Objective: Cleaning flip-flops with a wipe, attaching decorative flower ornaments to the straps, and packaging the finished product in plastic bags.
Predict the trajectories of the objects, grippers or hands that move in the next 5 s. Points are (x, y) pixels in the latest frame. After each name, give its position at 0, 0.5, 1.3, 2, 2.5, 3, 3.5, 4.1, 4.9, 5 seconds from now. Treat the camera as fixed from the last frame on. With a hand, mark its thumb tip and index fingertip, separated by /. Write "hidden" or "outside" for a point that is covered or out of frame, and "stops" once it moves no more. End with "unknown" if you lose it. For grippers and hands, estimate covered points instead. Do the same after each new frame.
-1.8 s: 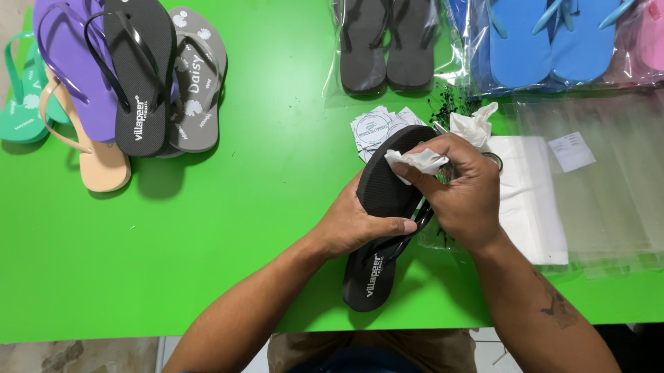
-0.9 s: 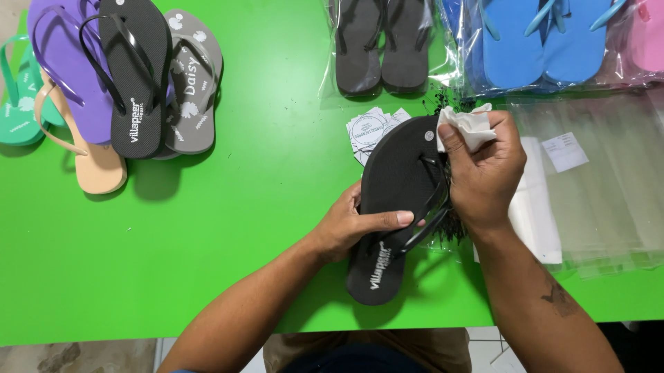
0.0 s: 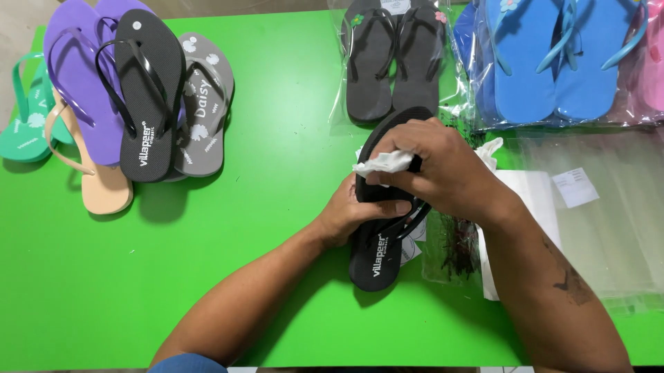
black flip-flop: (384, 197) (381, 193) (385, 192) (379, 194) (379, 180) (374, 188) (376, 178) (376, 172) (360, 161) (358, 162)
white wipe: (386, 163) (406, 125) (433, 112) (394, 139) (376, 187) (387, 156) (373, 184) (422, 128) (396, 135) (381, 149)
left hand: (405, 208)/(406, 176) (404, 210)/(396, 189) (403, 213)/(394, 188) (404, 211)/(393, 157) (399, 214)/(387, 179) (407, 215)/(389, 158) (398, 216)/(376, 168) (379, 189)/(365, 143) (361, 177)/(350, 147) (360, 178)/(349, 148)
right hand: (369, 177)/(373, 161) (382, 136)/(397, 132) (407, 122)/(434, 124) (397, 139)/(396, 140) (374, 199)/(363, 189) (388, 164)/(376, 156) (370, 197)/(360, 189) (402, 142)/(414, 130) (375, 146)/(380, 132) (362, 157)/(367, 146)

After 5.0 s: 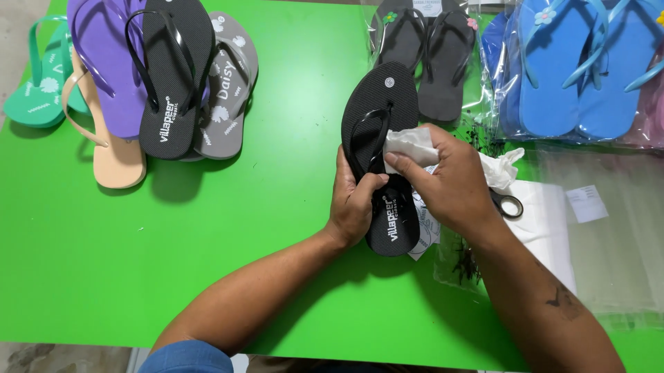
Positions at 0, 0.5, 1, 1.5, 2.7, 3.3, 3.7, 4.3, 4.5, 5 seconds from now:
black flip-flop: (382, 159) (386, 162) (396, 166) (397, 169) (391, 163) (369, 148) (370, 148) (383, 157) (379, 153) (373, 147)
white wipe: (411, 147) (424, 131) (444, 122) (452, 116) (430, 137) (401, 155) (398, 156) (431, 130) (469, 112) (403, 164)
left hand: (383, 175)/(374, 144) (387, 183)/(380, 148) (395, 191)/(390, 157) (395, 193)/(390, 154) (390, 186)/(382, 152) (370, 173)/(357, 143) (371, 175)/(358, 145) (387, 181)/(375, 148) (369, 160)/(367, 130) (353, 163)/(375, 148)
right hand: (391, 154)/(396, 143) (403, 129)/(415, 127) (423, 116)/(438, 114) (430, 113)/(446, 112) (412, 128)/(423, 126) (385, 156)/(394, 150) (381, 150)/(388, 146) (415, 119)/(425, 121) (445, 105)/(458, 106) (394, 149)/(394, 147)

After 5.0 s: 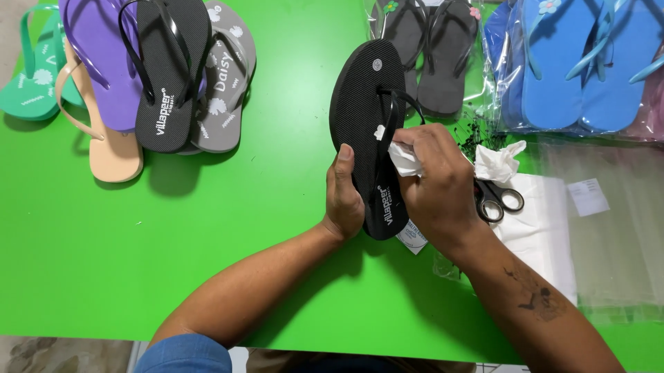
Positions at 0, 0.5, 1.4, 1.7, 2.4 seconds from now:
black flip-flop: (372, 140) (365, 137) (355, 125) (350, 117) (324, 105)
white wipe: (403, 156) (387, 162) (386, 160) (395, 153) (366, 189)
left hand: (352, 156)/(374, 141) (337, 152)/(368, 148) (332, 136)/(365, 116) (332, 133)/(370, 112) (308, 113)/(360, 98)
right hand: (394, 142)/(394, 139) (371, 164)/(370, 162) (374, 161)/(373, 157) (383, 149)/(384, 145) (354, 193)/(349, 189)

